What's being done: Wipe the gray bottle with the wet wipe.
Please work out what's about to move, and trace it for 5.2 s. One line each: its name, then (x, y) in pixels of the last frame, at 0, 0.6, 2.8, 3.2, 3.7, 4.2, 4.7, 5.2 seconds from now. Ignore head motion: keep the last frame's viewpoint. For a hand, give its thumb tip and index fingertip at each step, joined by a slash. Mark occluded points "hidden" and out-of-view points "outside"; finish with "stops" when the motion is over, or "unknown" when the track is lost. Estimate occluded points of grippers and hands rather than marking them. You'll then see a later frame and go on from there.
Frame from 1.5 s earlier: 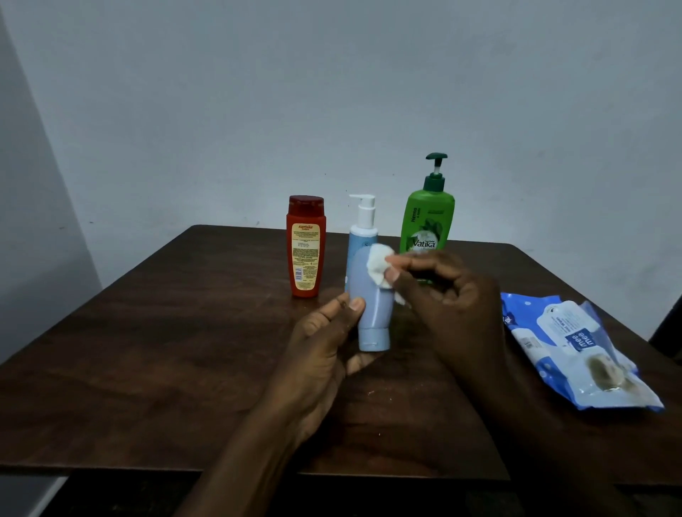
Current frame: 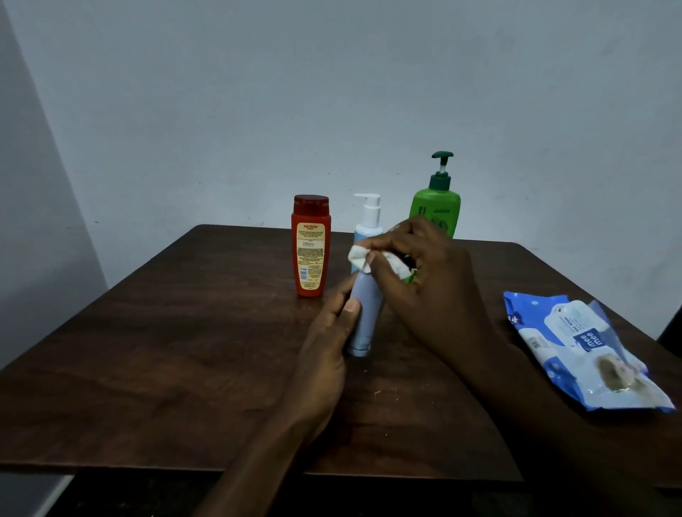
small gray squeeze bottle: (364, 307) (356, 310) (364, 311) (374, 302) (369, 311) (386, 301) (363, 294) (364, 279)
white wet wipe: (371, 259) (367, 308) (429, 330) (367, 322) (388, 277) (405, 266) (386, 284) (343, 311)
left hand: (361, 296)/(370, 273) (354, 288)/(365, 281) (354, 304)/(374, 300) (354, 317)/(381, 303) (355, 315)/(371, 301) (377, 315)/(381, 284) (387, 332)/(350, 281) (364, 331)/(339, 288)
right hand: (373, 253)/(362, 243) (367, 314)/(372, 294) (435, 330)/(440, 305) (382, 329)/(376, 310) (396, 283)/(393, 267) (409, 260)/(406, 245) (402, 292)/(388, 277) (362, 330)/(343, 316)

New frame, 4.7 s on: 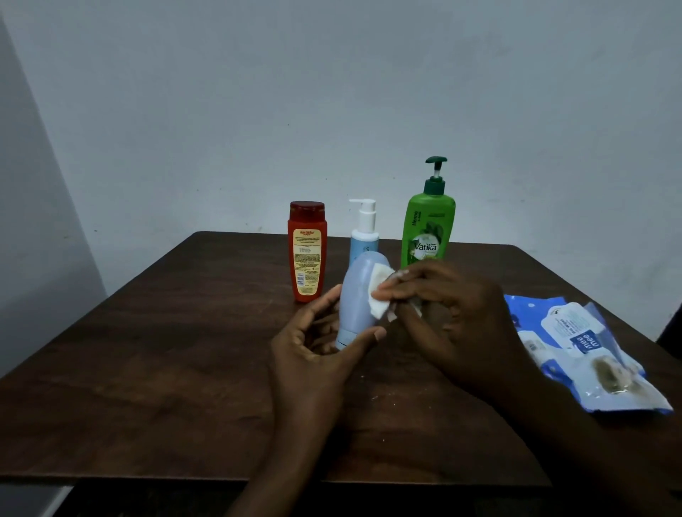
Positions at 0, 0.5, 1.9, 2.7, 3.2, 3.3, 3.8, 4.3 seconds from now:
small gray squeeze bottle: (358, 300) (358, 285) (251, 269) (255, 272) stops
white wet wipe: (380, 290) (338, 317) (328, 360) (326, 360) (349, 288) (361, 284) (400, 313) (463, 332)
left hand: (383, 338)/(345, 287) (359, 337)/(333, 294) (270, 281)/(238, 269) (271, 277)/(231, 261) (305, 261)/(299, 250) (346, 272)/(344, 257) (392, 310)/(396, 304) (404, 338)/(400, 330)
right hand: (397, 298)/(382, 283) (358, 336)/(338, 322) (339, 355)/(330, 345) (334, 355)/(328, 346) (357, 276)/(352, 262) (371, 271)/(366, 259) (414, 321)/(409, 304) (471, 341)/(463, 329)

